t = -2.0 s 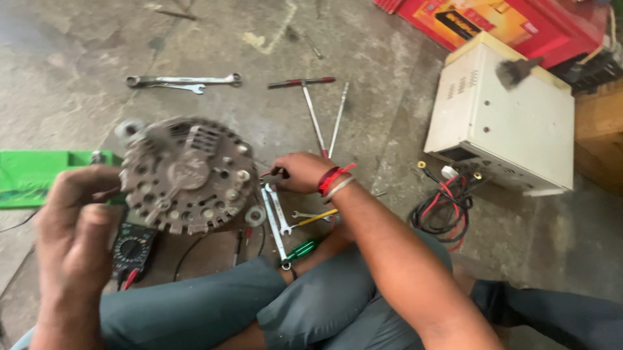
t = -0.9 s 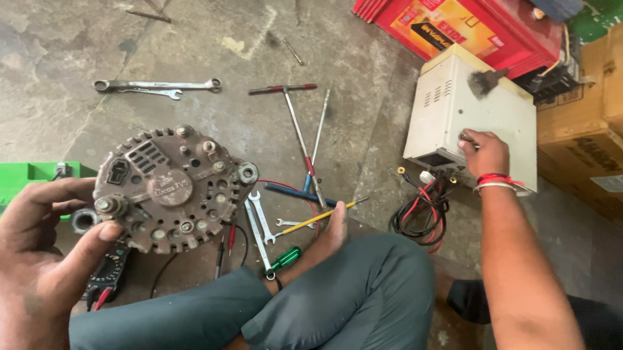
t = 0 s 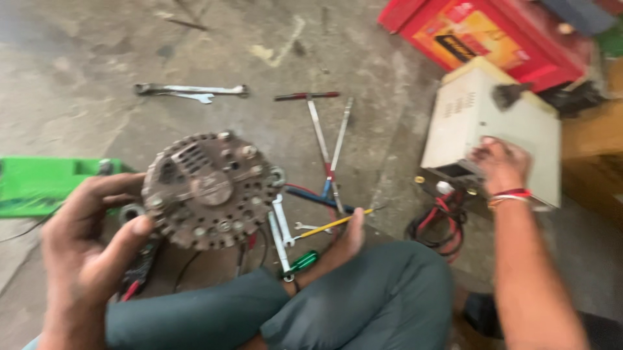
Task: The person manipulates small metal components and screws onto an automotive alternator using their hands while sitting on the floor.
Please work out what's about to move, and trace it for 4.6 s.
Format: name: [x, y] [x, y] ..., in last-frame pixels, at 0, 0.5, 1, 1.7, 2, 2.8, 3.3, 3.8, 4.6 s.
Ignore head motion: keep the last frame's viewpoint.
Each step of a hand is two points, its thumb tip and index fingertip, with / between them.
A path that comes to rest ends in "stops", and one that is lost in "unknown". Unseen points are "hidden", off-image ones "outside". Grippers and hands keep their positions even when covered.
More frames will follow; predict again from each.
Lucas TVS alternator: [211, 190] [217, 186] [209, 197] [194, 207] [195, 207] [202, 204] [197, 202] [202, 199] [204, 191]
small black socket tool: [471, 170] [420, 205] [266, 229] hidden hidden hidden hidden hidden hidden
left hand: [165, 211]/[152, 176] [163, 211]/[150, 173] [170, 222]/[151, 182] [168, 229]/[150, 186] [170, 231]/[152, 185] [215, 249]/[150, 167] [236, 252]/[136, 166] [244, 241]/[147, 158] [247, 224]/[145, 164]
right hand: [489, 142]/[485, 141] [431, 214]/[412, 207] [245, 234]/[237, 218] [244, 235]/[226, 217] [245, 233]/[233, 219] [253, 222]/[241, 211] [271, 205]/[268, 197] [285, 184]/[292, 178] [270, 194]/[282, 183]

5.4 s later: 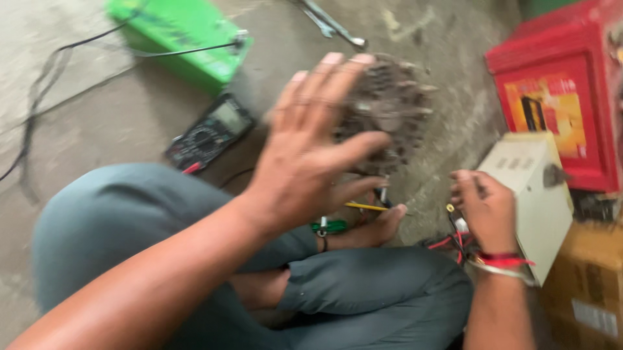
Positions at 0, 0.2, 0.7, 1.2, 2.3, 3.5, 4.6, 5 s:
Lucas TVS alternator: [382, 115] [371, 106] [389, 101] [420, 125] [416, 112] [412, 121] [408, 114] [414, 112]
left hand: [379, 187]/[387, 136] [372, 173]/[390, 124] [388, 156]/[401, 123] [410, 169]/[408, 151] [386, 182]/[394, 138] [375, 179]/[396, 126] [403, 176]/[392, 146] [401, 190]/[401, 150]
right hand: [462, 173]/[453, 175] [473, 199]/[468, 205] [520, 202]/[526, 193] [439, 180]/[443, 173] [409, 165]/[420, 148] [419, 172]/[424, 160] [480, 149]/[476, 139] [397, 149]/[401, 139]

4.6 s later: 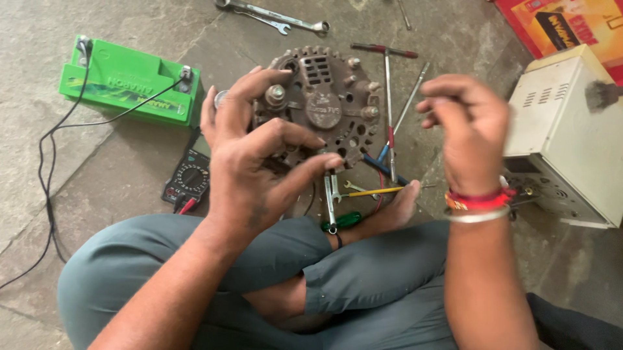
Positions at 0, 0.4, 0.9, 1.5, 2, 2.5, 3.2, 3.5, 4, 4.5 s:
Lucas TVS alternator: [316, 109] [322, 104] [311, 108] [311, 110] [315, 108] [315, 110] [329, 114] [322, 114] [321, 130] [324, 122]
left hand: [334, 165]/[312, 143] [341, 178]/[323, 143] [335, 179]/[327, 138] [297, 173]/[303, 129] [260, 132]/[252, 91] [285, 131]/[277, 89] [315, 153]/[294, 132] [327, 177]/[307, 130] [317, 195]/[310, 131] [306, 182]/[307, 111]
right hand: [438, 100]/[430, 92] [385, 120]/[388, 107] [395, 150]/[407, 147] [397, 147]/[409, 145] [396, 147]/[406, 147] [391, 120]/[397, 121] [349, 150]/[352, 139] [325, 175]/[333, 157] [346, 187]/[354, 178] [371, 138]/[375, 133]

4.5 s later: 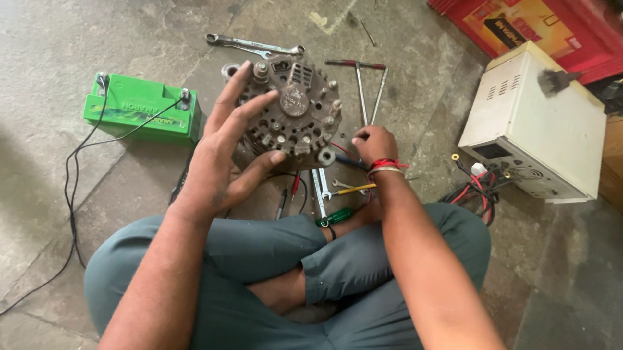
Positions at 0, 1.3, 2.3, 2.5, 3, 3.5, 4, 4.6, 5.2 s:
Lucas TVS alternator: [288, 109] [312, 129] [299, 119] [301, 114] stops
left hand: [281, 160]/[274, 102] [332, 165]/[336, 152] [323, 157]/[299, 136] [317, 163]/[304, 138] [307, 151]/[307, 116] [300, 130]/[291, 111] [267, 124]/[275, 111] [311, 148]/[303, 130] [317, 151]/[307, 134]
right hand: [352, 141]/[355, 137] [344, 173]/[373, 113] [328, 165]/[345, 105] [331, 159]/[341, 101] [335, 153]/[338, 101] [320, 145]/[319, 119] [327, 139]/[330, 127] [355, 157]/[359, 156] [347, 137]/[351, 132]

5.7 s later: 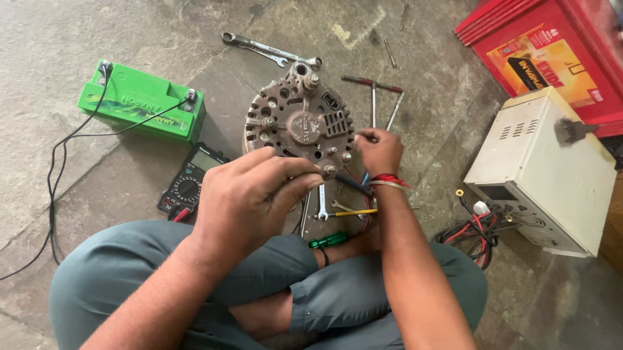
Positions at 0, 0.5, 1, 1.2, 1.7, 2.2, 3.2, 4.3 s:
left hand: [316, 180]/[308, 170] [254, 142]/[277, 146] [310, 183]/[301, 152] [310, 178]/[303, 158] [271, 140]/[259, 117] [264, 144]/[254, 123] [259, 147]/[279, 164] [202, 121]/[226, 111]
right hand: [357, 135]/[360, 130] [340, 171]/[341, 154] [368, 144]/[368, 127] [364, 148]/[364, 128] [314, 179]/[311, 161] [309, 183]/[306, 155] [365, 176]/[366, 165] [338, 193]/[342, 189]

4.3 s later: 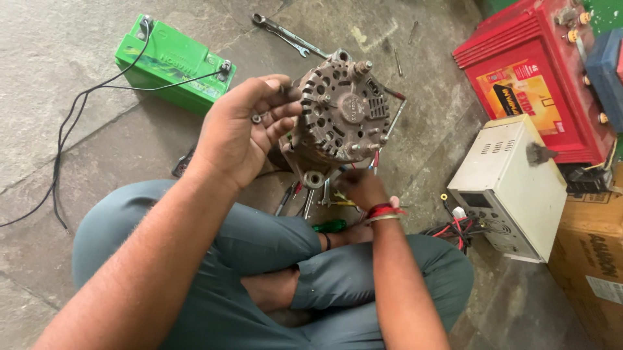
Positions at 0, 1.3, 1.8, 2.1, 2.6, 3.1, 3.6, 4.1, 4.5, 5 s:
small two-hole metal link plate: hidden [411, 146] [376, 143] [369, 146] stops
left hand: [266, 82]/[282, 79] [239, 76]/[286, 62] [276, 88]/[297, 98] [338, 147]/[334, 134] [356, 158]/[351, 138] [347, 154]/[351, 137] [352, 150]/[354, 132] [350, 150]/[347, 138] [354, 146]/[354, 131] [353, 151]/[353, 135]
right hand: [339, 183]/[341, 180] [424, 143]/[427, 115] [384, 145]/[391, 130] [375, 153]/[385, 135] [371, 156]/[381, 143] [370, 155]/[381, 138] [368, 152]/[378, 139] [371, 153]/[378, 140] [374, 152]/[382, 142] [375, 153]/[383, 142]

